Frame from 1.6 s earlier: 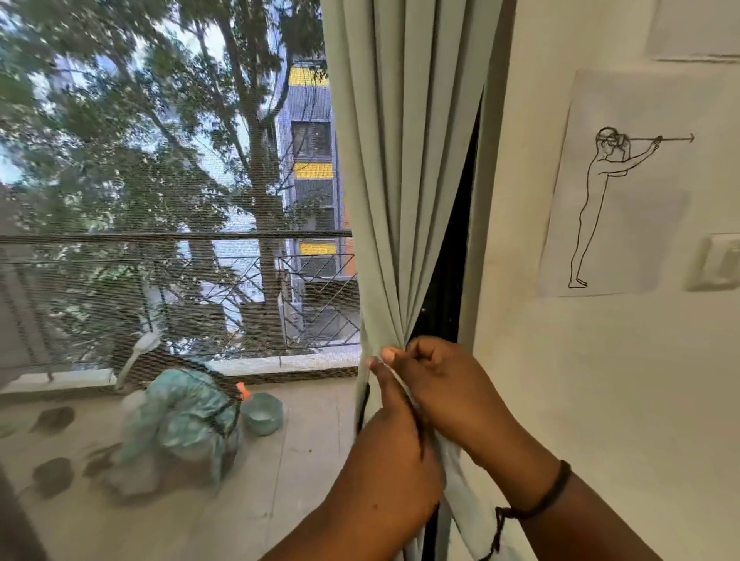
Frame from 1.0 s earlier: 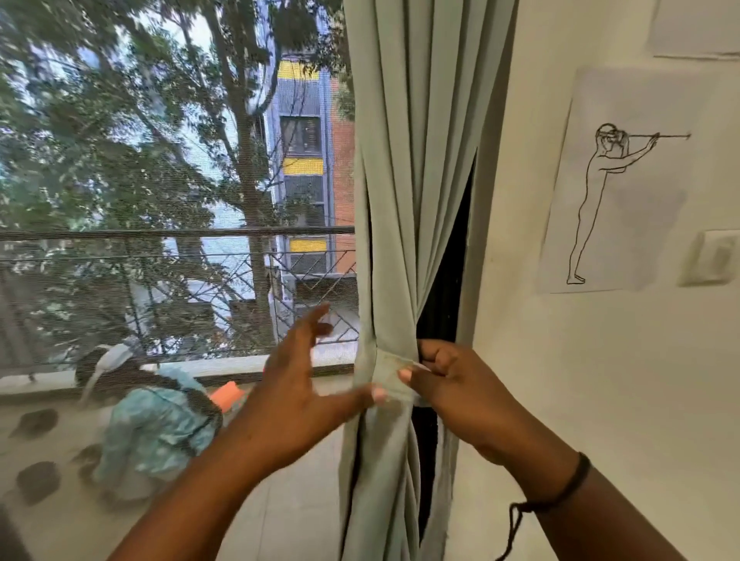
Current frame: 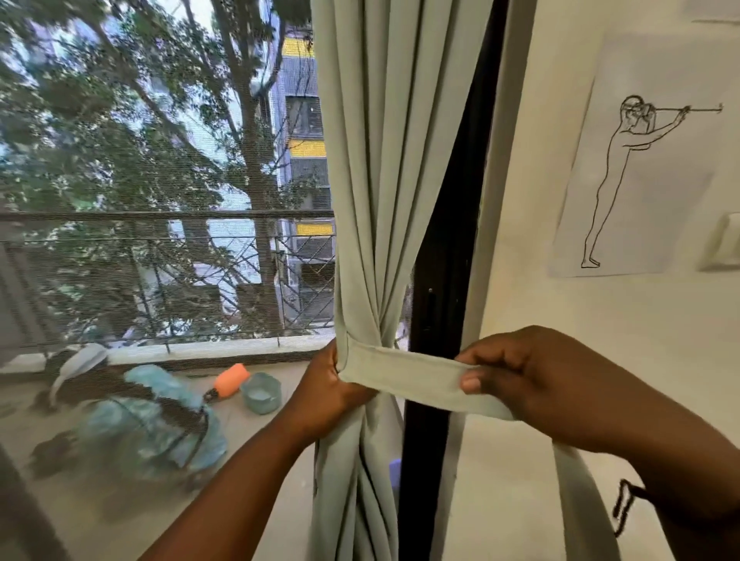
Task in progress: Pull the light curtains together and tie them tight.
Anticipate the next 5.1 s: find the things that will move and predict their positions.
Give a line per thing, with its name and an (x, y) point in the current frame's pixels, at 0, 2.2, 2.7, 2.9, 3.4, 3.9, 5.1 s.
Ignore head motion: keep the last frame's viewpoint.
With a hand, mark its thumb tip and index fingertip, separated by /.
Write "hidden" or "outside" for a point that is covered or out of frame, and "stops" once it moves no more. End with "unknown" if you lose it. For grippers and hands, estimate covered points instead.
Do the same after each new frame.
light green curtain: (376, 231) (368, 223) (453, 236) (511, 272) (503, 255) (447, 235) (481, 236)
light green fabric tie-back: (416, 379) (318, 415) (438, 454) outside (486, 523) (415, 481) outside
left hand: (385, 383)/(377, 350) (347, 369)/(312, 315) outside/(467, 459) outside (580, 543)/(441, 416) outside/(426, 475) (421, 493)/(420, 466)
right hand: (451, 374)/(450, 394) (254, 415)/(257, 392) (479, 395)/(440, 382) (470, 423)/(459, 473) (584, 401)/(529, 418) (407, 516)/(376, 449) outside

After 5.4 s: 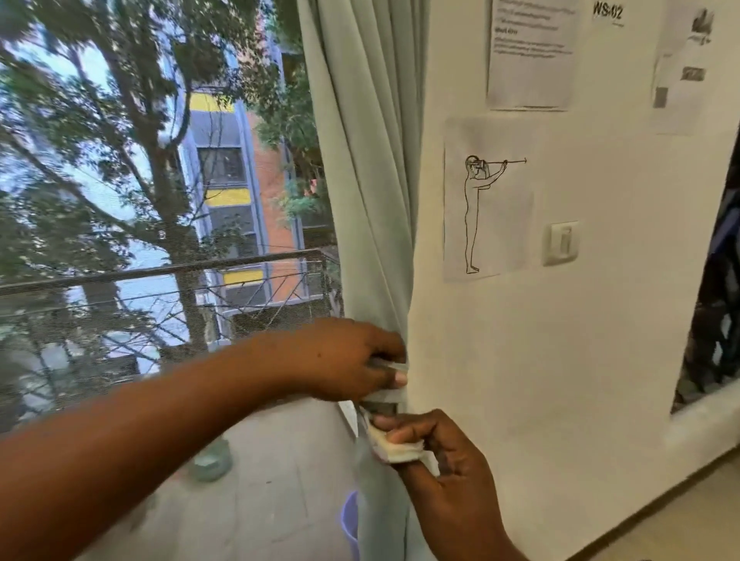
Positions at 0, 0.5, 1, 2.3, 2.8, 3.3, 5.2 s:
light green curtain: (376, 254) (413, 261) (350, 271) (323, 296) (272, 283) (301, 289) (347, 251)
light green fabric tie-back: (393, 440) (401, 379) (405, 377) (379, 393) (350, 382) (340, 378) hidden
left hand: (407, 379)/(399, 373) (439, 338)/(427, 355) (357, 343)/(370, 366) (360, 390)/(355, 413) (287, 370)/(308, 401) (195, 328)/(292, 347) (386, 284)/(352, 323)
right hand: (381, 447)/(388, 443) (426, 386)/(418, 386) (368, 368)/(373, 375) (350, 402)/(380, 389) (316, 395)/(338, 373) (273, 424)/(293, 398) (297, 424)/(312, 402)

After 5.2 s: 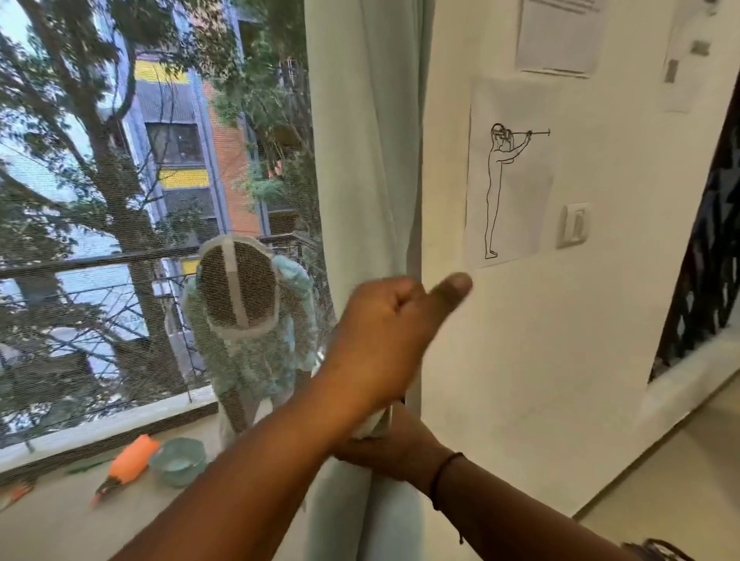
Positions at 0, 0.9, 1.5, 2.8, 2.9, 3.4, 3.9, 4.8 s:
light green curtain: (370, 231) (340, 272) (350, 285) (305, 365) (307, 372) (368, 383) (368, 279) (362, 115)
light green fabric tie-back: hidden (331, 324) (357, 307) stops
left hand: (469, 273)/(422, 326) (190, 243)/(202, 291) (334, 413)/(340, 416) (275, 453)/(246, 419) (259, 467)/(244, 433) (271, 472)/(272, 458) (366, 343)/(341, 322) (334, 180)/(336, 196)
right hand: (321, 447)/(331, 414) (329, 427)/(347, 411) (361, 448)/(366, 427) (351, 418)/(368, 418) (338, 448)/(357, 436) (449, 401)/(451, 406) (411, 303)/(408, 312) (410, 159)/(401, 173)

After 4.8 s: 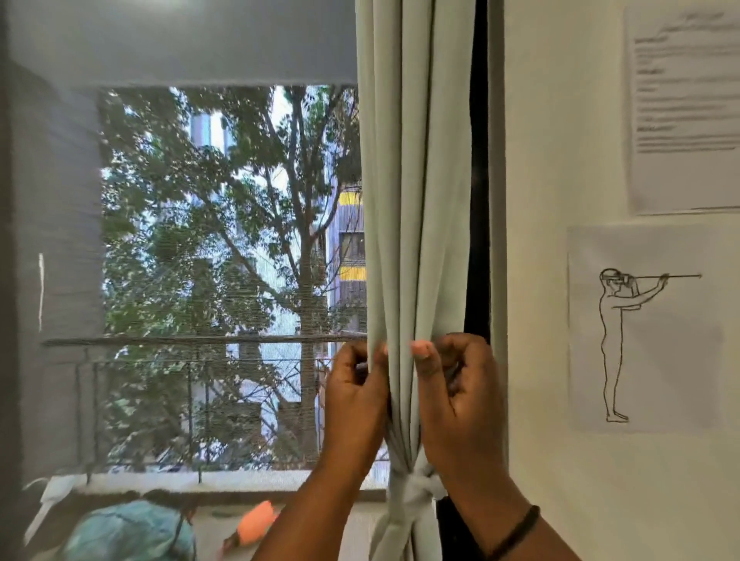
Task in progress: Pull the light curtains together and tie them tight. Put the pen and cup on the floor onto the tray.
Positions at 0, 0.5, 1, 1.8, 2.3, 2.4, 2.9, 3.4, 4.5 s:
light green curtain: (414, 289) (409, 262) (425, 263) (368, 521) outside outside outside outside outside
left hand: (385, 339)/(389, 350) (368, 328)/(394, 328) (333, 324)/(357, 322) (339, 506)/(336, 502) outside outside outside outside outside
right hand: (419, 346)/(431, 345) (451, 322)/(425, 321) (533, 321)/(499, 330) outside unknown

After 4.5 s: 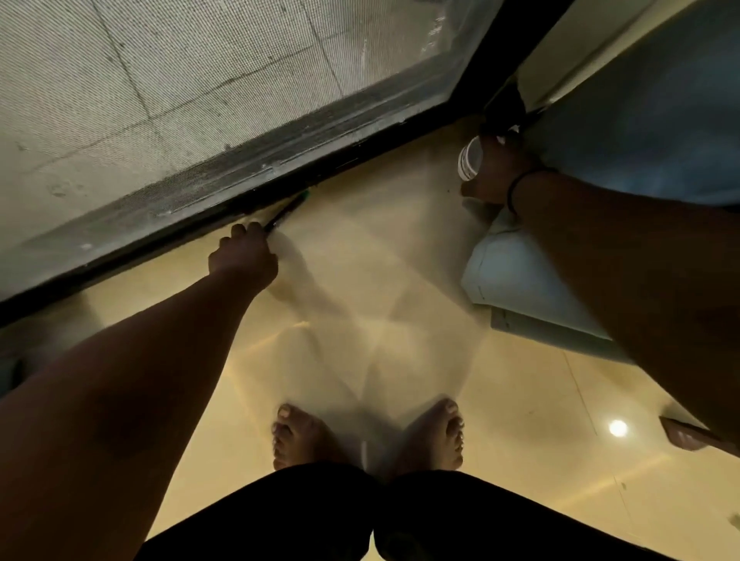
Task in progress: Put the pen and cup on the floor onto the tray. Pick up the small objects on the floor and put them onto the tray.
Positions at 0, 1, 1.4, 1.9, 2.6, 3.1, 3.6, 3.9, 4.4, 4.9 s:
green and black pen: (283, 213) (228, 509) hidden hidden hidden hidden hidden hidden hidden hidden
small white cup: (473, 160) (482, 560) hidden hidden hidden hidden hidden hidden hidden hidden
left hand: (277, 256)/(255, 232) (194, 523)/(190, 499) unknown
right hand: (458, 189)/(484, 124) (482, 557)/(448, 444) unknown

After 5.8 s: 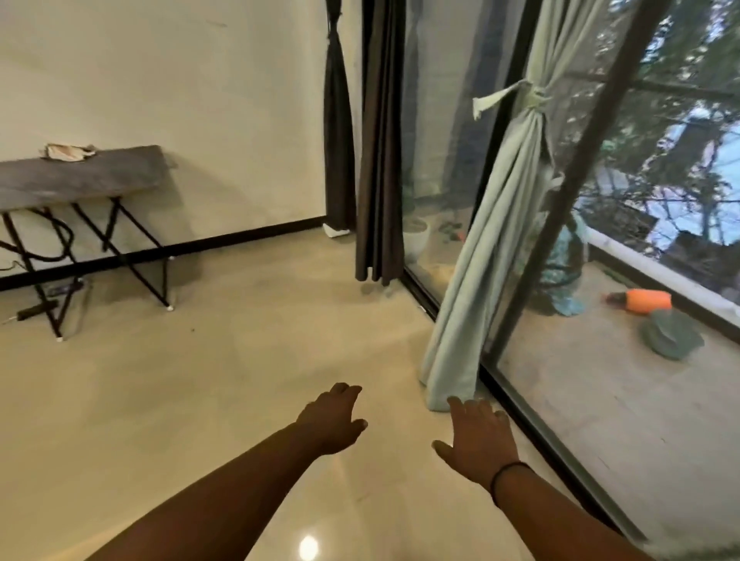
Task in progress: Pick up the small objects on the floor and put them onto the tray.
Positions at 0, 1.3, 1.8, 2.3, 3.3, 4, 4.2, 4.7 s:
small white battery-like object: hidden (434, 338) (434, 338) (434, 338) (434, 338) (433, 336) (432, 337) (410, 337)
left hand: (368, 419)/(360, 382) (404, 232)/(406, 228) (416, 235)/(419, 235) (408, 245)/(407, 248) (407, 300)/(412, 301) (418, 308)/(423, 308) (421, 307)/(424, 308) (409, 306)/(408, 306)
right hand: (432, 438)/(449, 395) (438, 240)/(455, 237) (456, 250)/(469, 252) (427, 280)/(436, 287) (417, 330)/(419, 336) (427, 337)/(435, 339) (430, 339)/(434, 338) (412, 336)/(413, 340)

